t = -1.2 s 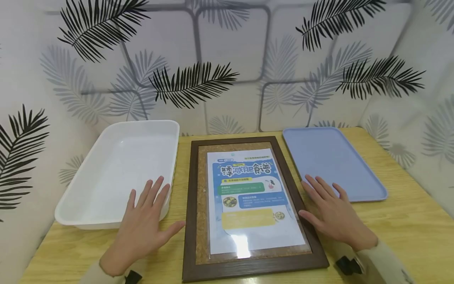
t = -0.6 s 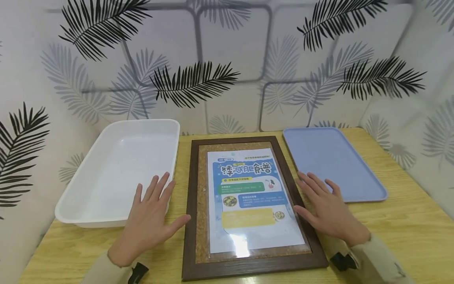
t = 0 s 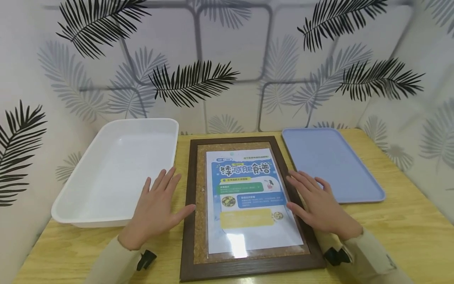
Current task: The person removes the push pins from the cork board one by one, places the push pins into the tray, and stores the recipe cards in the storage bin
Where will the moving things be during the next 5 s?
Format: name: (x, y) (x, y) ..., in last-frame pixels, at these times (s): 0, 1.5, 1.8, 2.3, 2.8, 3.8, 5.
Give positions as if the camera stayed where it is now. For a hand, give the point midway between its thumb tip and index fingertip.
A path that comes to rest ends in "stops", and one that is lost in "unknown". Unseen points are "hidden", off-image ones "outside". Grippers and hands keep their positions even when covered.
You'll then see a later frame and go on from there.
left hand: (192, 186) (213, 183) (214, 182) (218, 180) (218, 181) (218, 185) (217, 186)
right hand: (283, 186) (258, 176) (256, 174) (249, 174) (244, 173) (234, 159) (232, 153)

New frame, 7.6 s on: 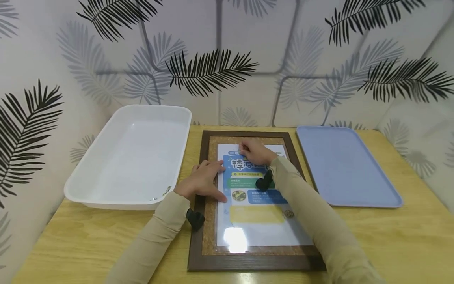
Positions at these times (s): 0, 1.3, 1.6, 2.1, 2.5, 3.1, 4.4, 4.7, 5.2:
clear push pin: (240, 150) (244, 150) (248, 149) (268, 148) (288, 148) (313, 158) hidden hidden hidden
right hand: (241, 152) (243, 151) (248, 151) (266, 148) (286, 147) (308, 157) (309, 161) (309, 161) (293, 161)

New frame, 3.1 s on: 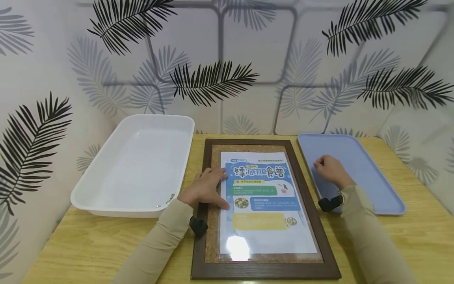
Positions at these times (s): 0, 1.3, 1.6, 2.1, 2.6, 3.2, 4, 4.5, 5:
right hand: (309, 164) (311, 167) (310, 167) (295, 167) (287, 170) (290, 176) (289, 181) (292, 179) (288, 179)

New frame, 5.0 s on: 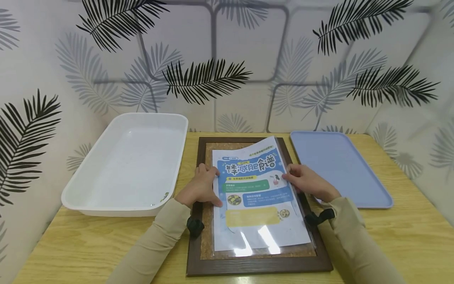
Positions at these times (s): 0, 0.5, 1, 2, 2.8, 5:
laminated recipe card: (256, 191) (257, 189) (255, 180) (237, 172) (167, 159) (137, 163)
left hand: (223, 185) (222, 181) (220, 176) (201, 173) (133, 161) unknown
right hand: (281, 176) (281, 173) (282, 168) (270, 163) (209, 151) (179, 149)

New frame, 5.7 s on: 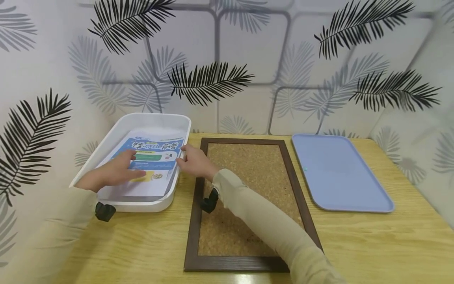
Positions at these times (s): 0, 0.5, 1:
left hand: (149, 161) (161, 164) (173, 167)
right hand: (185, 152) (197, 156) (215, 159)

